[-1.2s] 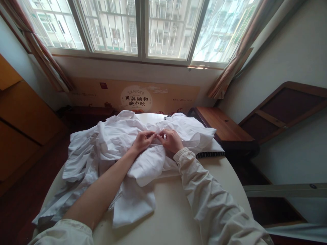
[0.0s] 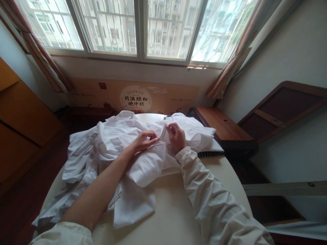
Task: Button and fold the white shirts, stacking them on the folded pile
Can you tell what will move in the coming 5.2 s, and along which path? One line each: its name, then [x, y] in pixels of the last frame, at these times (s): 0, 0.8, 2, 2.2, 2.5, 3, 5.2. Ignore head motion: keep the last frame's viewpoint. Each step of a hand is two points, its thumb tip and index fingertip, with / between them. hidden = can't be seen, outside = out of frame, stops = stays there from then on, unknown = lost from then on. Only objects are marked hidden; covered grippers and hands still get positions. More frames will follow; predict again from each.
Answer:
left hand: [161, 141]/[157, 143] [161, 147]/[157, 144] [156, 135]/[157, 134] [156, 135]/[156, 135] [156, 135]/[156, 135] [156, 137]/[157, 138] [141, 124]/[139, 124]
right hand: [167, 127]/[168, 129] [174, 121]/[174, 124] [157, 136]/[160, 137] [157, 135]/[159, 137] [157, 136]/[159, 138] [157, 137]/[158, 138] [179, 132]/[178, 134]

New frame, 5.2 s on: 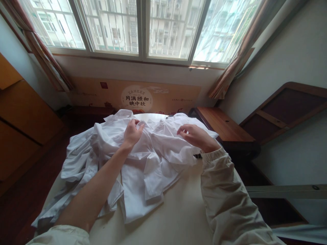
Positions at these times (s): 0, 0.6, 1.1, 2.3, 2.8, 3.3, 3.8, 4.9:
left hand: [143, 124]/[141, 124] [154, 132]/[151, 139] [157, 135]/[156, 135] [156, 136]/[155, 137] [158, 137]/[157, 138] [158, 137]/[158, 136] [161, 143]/[159, 144] [156, 136]/[154, 138]
right hand: [181, 133]/[181, 135] [159, 136]/[159, 140] [160, 137]/[161, 140] [159, 136]/[160, 140] [159, 137]/[159, 139] [161, 136]/[161, 138] [177, 131]/[174, 131] [158, 138]/[159, 140]

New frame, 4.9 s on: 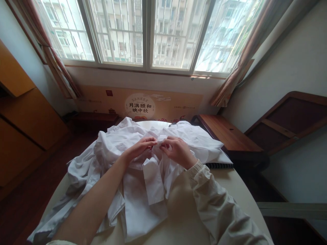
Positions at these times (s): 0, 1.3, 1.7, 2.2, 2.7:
left hand: [158, 144]/[156, 146] [159, 147]/[162, 145] [157, 144]/[158, 143] [145, 143]/[143, 143] [148, 163]/[145, 165]
right hand: [161, 147]/[162, 149] [162, 143]/[163, 145] [168, 138]/[169, 140] [189, 126]/[189, 129] [175, 154]/[179, 159]

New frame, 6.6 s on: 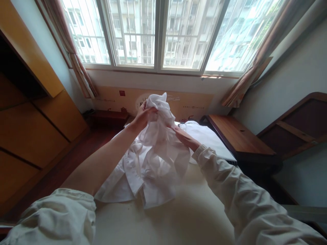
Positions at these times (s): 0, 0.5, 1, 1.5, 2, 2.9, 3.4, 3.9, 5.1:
white button-up shirt: [156, 140] [137, 133] [129, 155] [128, 157] [130, 158] [135, 152] stops
white button-up shirt: [211, 140] [211, 140] [211, 140] [211, 140] [211, 140] [211, 140] [200, 139] [171, 140] [175, 139]
right hand: [166, 126]/[164, 122] [143, 130]/[138, 133] [129, 161]/[130, 156] [150, 152]/[151, 143] [178, 148]/[180, 137] [193, 137]/[195, 137] [203, 135]/[202, 138] [164, 148]/[165, 149] [180, 139]/[175, 134]

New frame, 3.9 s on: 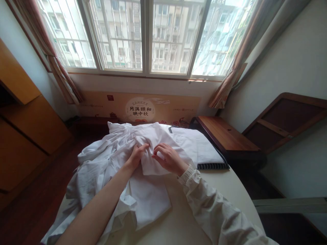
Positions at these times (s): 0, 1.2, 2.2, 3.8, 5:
white button-up shirt: [157, 146] [162, 145] [160, 109] [158, 163] [158, 158]
left hand: [148, 143]/[148, 144] [150, 136]/[151, 138] [124, 96]/[127, 96] [142, 158]/[141, 160] [141, 147]/[146, 143]
right hand: [153, 155]/[154, 155] [170, 143]/[164, 138] [183, 83]/[183, 88] [174, 141]/[175, 138] unknown

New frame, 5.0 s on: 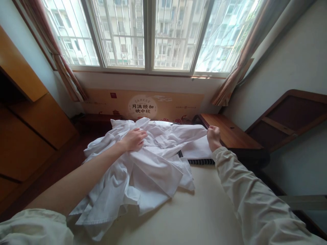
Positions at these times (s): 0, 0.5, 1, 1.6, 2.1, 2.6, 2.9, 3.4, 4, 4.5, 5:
white button-up shirt: [159, 152] [159, 153] [155, 152] [157, 158] [157, 168] [155, 166] [152, 165] stops
left hand: [143, 143]/[148, 139] [144, 131]/[144, 133] [110, 127]/[107, 124] [135, 161]/[137, 164] unknown

